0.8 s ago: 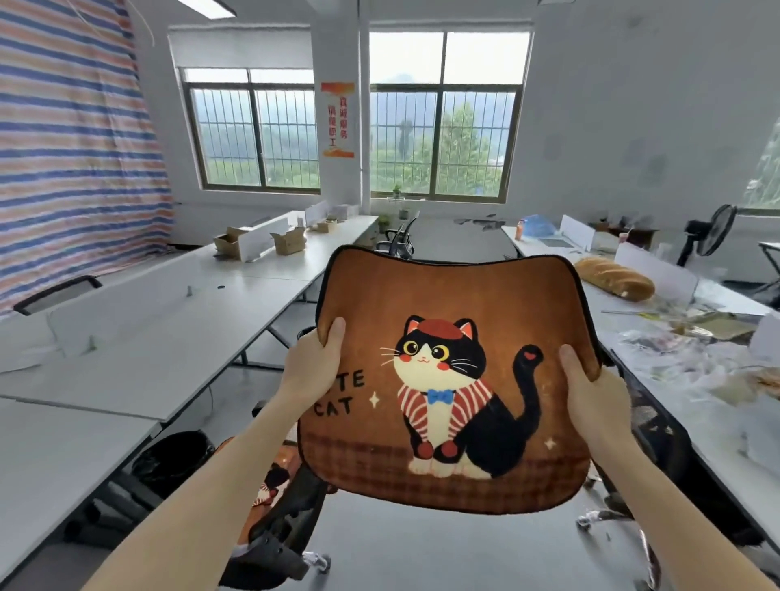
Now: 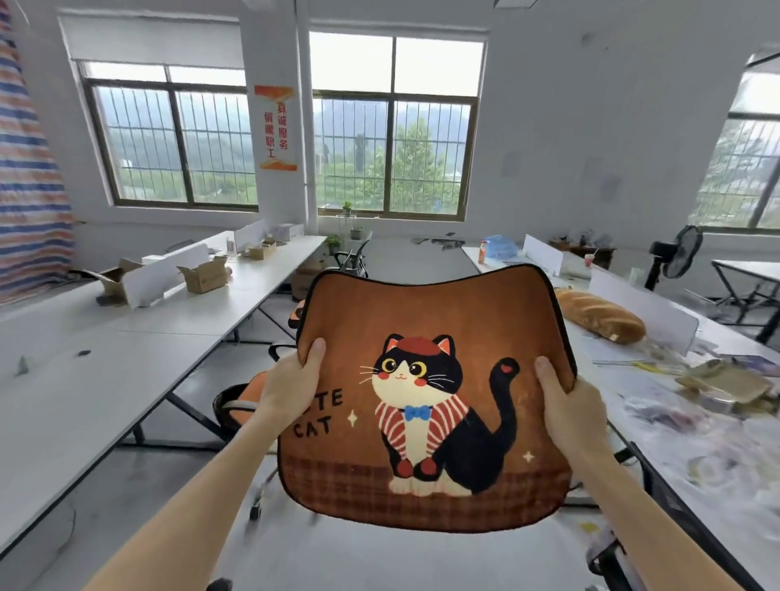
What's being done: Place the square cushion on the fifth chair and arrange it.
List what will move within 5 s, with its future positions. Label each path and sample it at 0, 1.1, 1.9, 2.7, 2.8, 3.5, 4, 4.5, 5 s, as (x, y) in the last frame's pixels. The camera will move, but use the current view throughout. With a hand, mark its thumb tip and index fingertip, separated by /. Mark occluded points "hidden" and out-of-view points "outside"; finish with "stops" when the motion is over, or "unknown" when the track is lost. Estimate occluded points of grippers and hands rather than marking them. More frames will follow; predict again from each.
orange square cat cushion: (427, 401) (415, 263) (419, 241) (405, 227) (405, 226) (384, 221) (365, 230) (354, 244) (346, 255)
left hand: (319, 338)/(320, 376) (372, 240)/(374, 255) (390, 228)/(390, 236) (385, 216)/(385, 224) (385, 216)/(386, 223) (365, 215)/(366, 221) (347, 227)/(348, 234) (344, 248)/(343, 254) (335, 258)/(336, 260)
right hand: (541, 356)/(530, 381) (455, 244)/(453, 252) (446, 228)/(445, 236) (427, 218)/(426, 223) (427, 217)/(425, 223) (399, 210)/(398, 214) (372, 218)/(375, 223) (357, 236)/(357, 238) (349, 248)/(348, 250)

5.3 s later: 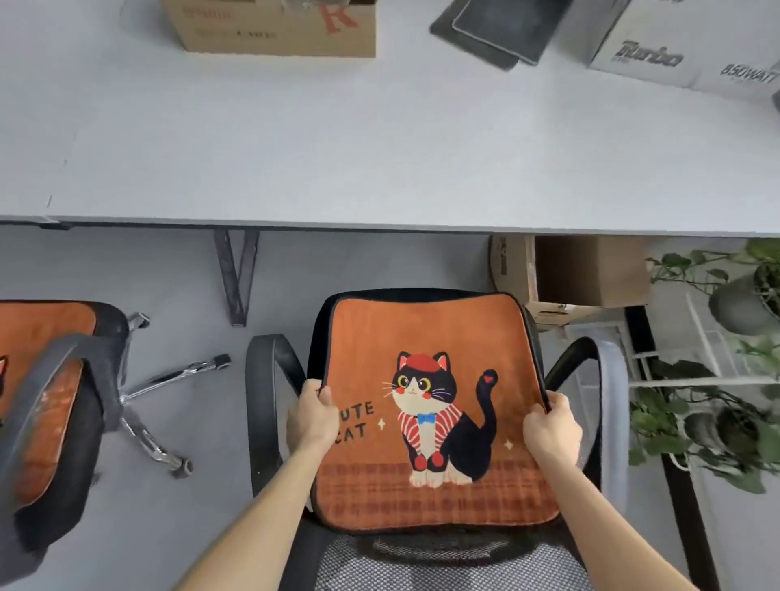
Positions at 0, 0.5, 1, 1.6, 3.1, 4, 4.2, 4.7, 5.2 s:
orange square cat cushion: (430, 411) (428, 396) (427, 392) (428, 395) (428, 393) (434, 392) stops
left hand: (318, 387)/(322, 396) (332, 390)/(325, 391) (383, 392)/(373, 353) (390, 392)/(376, 356) (399, 424)/(350, 419) (333, 401)/(330, 406) (333, 398)/(329, 403) (336, 419)/(341, 377) (389, 312)/(386, 304)
right hand: (542, 410)/(547, 395) (524, 403)/(531, 394) (471, 380)/(490, 353) (460, 384)/(482, 355) (475, 426)/(510, 423) (532, 429)/(543, 429) (532, 427)/(543, 428) (527, 434)/(522, 399) (475, 313)/(472, 302)

